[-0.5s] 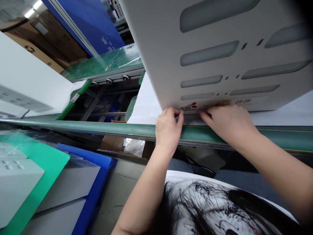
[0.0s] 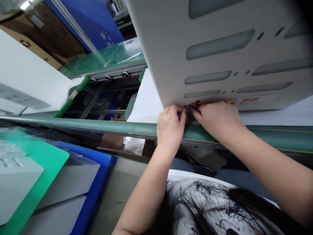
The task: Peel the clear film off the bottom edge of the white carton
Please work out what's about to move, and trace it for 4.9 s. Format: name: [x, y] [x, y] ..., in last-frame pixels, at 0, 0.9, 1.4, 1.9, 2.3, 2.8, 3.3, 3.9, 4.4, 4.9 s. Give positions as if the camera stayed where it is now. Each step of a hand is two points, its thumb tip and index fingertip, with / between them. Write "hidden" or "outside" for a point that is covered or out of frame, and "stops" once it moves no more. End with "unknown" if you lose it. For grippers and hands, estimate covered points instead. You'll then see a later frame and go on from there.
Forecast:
clear plastic film strip: [192, 111] [197, 115] [203, 116] [199, 113] [194, 113] [191, 110] [191, 111] [193, 112] [196, 114] [199, 117]
left hand: [182, 111]/[181, 114] [186, 115]/[184, 118] [192, 119]/[189, 124] [183, 113]/[182, 115] [182, 110]/[181, 112] [182, 109]/[182, 112] [182, 110]/[181, 112] [182, 111]/[182, 113] [183, 113]/[182, 115] [189, 117]/[187, 120]
right hand: [193, 110]/[200, 114] [203, 110]/[209, 116] [211, 109]/[215, 123] [212, 109]/[216, 124] [198, 111]/[203, 117] [195, 109]/[202, 115] [194, 108]/[202, 113] [198, 108]/[206, 115] [204, 108]/[213, 118] [205, 110]/[213, 121]

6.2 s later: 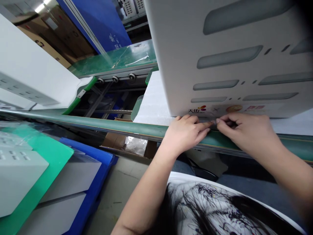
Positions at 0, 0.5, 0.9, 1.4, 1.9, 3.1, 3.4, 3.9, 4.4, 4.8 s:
clear plastic film strip: [214, 122] [225, 126] [255, 140] [281, 159] [311, 181] [258, 114] [253, 111] [245, 109] [246, 109] [254, 109]
left hand: [209, 130]/[212, 122] [210, 134]/[217, 129] [229, 135]/[234, 125] [291, 161]/[303, 149] [305, 169]/outside [235, 111]/[234, 111] [233, 108]/[234, 109] stops
right hand: [219, 123]/[219, 126] [237, 131]/[234, 136] [274, 151]/[272, 157] unknown

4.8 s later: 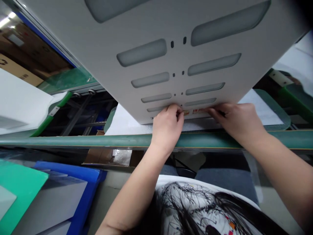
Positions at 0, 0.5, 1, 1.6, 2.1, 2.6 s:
clear plastic film strip: [197, 113] [202, 115] [206, 121] [214, 124] [223, 130] [178, 147]
left hand: [179, 114]/[181, 114] [186, 123]/[188, 118] [194, 131]/[198, 128] [221, 142]/[224, 140] [227, 147]/[228, 143] [172, 149]/[170, 147]
right hand: [208, 109]/[214, 115] [214, 112]/[220, 117] [212, 114]/[217, 122] [213, 121]/[215, 129] [220, 124]/[224, 134] [232, 160]/[227, 151]

